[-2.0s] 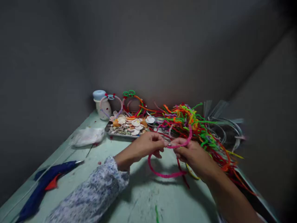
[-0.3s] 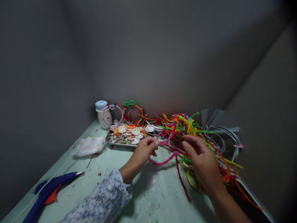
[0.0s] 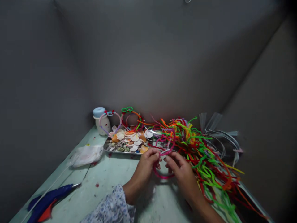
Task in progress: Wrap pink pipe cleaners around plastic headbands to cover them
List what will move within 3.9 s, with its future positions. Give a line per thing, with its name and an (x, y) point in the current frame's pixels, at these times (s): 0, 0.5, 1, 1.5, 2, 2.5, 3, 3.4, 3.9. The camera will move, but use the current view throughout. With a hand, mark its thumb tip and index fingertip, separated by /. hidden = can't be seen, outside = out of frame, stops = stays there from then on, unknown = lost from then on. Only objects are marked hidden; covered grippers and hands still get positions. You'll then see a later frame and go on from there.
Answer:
headband wrapped with pink pipe cleaner: (163, 176) (163, 176) (163, 178) (164, 174) (164, 167) (161, 164) (161, 166) (160, 176) (161, 180)
left hand: (161, 154)/(161, 155) (162, 160)/(159, 162) (163, 162)/(160, 163) (162, 164)/(160, 163) (161, 164)/(159, 162) (160, 162)/(157, 160) (155, 150)/(151, 152) (155, 149)/(151, 150) (154, 151)/(154, 153)
right hand: (166, 156)/(165, 156) (166, 161)/(165, 163) (169, 162)/(167, 163) (170, 162)/(169, 166) (169, 161)/(167, 164) (167, 160)/(166, 164) unknown

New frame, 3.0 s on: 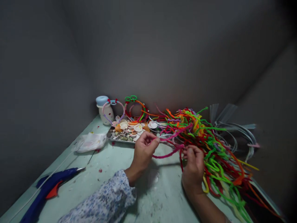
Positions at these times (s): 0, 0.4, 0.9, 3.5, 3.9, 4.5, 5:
headband wrapped with pink pipe cleaner: (166, 155) (164, 166) (164, 170) (163, 172) stops

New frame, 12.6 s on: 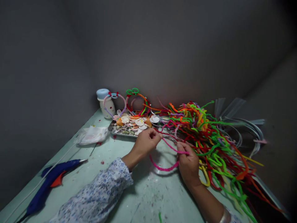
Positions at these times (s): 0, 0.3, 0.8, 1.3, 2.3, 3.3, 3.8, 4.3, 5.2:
headband wrapped with pink pipe cleaner: (164, 169) (165, 170) (165, 168) (164, 168) (163, 167) (163, 169) (162, 162) (165, 159) (167, 154)
left hand: (161, 134)/(159, 139) (160, 137)/(158, 140) (159, 137)/(157, 139) (161, 138)/(158, 138) (158, 132)/(158, 138) (158, 136)/(160, 138) (158, 136)/(158, 137) (159, 138)/(159, 138) (169, 150)/(170, 153)
right hand: (179, 144)/(175, 144) (178, 145)/(175, 145) (179, 146)/(175, 144) (178, 145)/(175, 143) (178, 146)/(175, 144) (178, 145)/(176, 151) (178, 146)/(176, 142) (177, 149)/(177, 145) (174, 146)/(173, 145)

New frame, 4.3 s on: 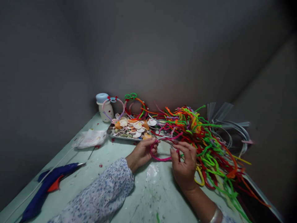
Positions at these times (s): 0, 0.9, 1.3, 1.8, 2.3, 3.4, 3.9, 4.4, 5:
headband wrapped with pink pipe cleaner: (162, 160) (164, 155) (165, 156) (165, 155) (160, 154) (166, 143) (167, 144) (168, 144) (164, 160)
left hand: (156, 140)/(156, 140) (166, 151)/(167, 154) (168, 154)/(168, 156) (165, 155)/(165, 155) (160, 145)/(160, 145) (164, 146)/(163, 144) (163, 146)/(163, 144) (161, 144)/(160, 143) (156, 139)/(156, 139)
right hand: (173, 150)/(173, 146) (171, 148)/(170, 146) (169, 145)/(170, 151) (175, 146)/(172, 144) (162, 152)/(161, 148) (161, 153)/(159, 155) (160, 153)/(159, 155) (161, 152)/(159, 152) (180, 142)/(178, 142)

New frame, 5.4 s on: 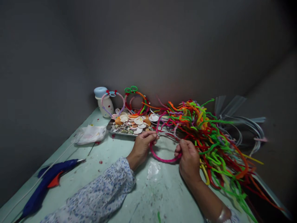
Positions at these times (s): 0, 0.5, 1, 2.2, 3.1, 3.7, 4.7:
headband wrapped with pink pipe cleaner: (166, 161) (165, 162) (166, 164) (165, 168) stops
left hand: (158, 135)/(157, 133) (157, 135)/(158, 133) (158, 137)/(158, 135) (158, 136)/(159, 140) (161, 135)/(158, 142) stops

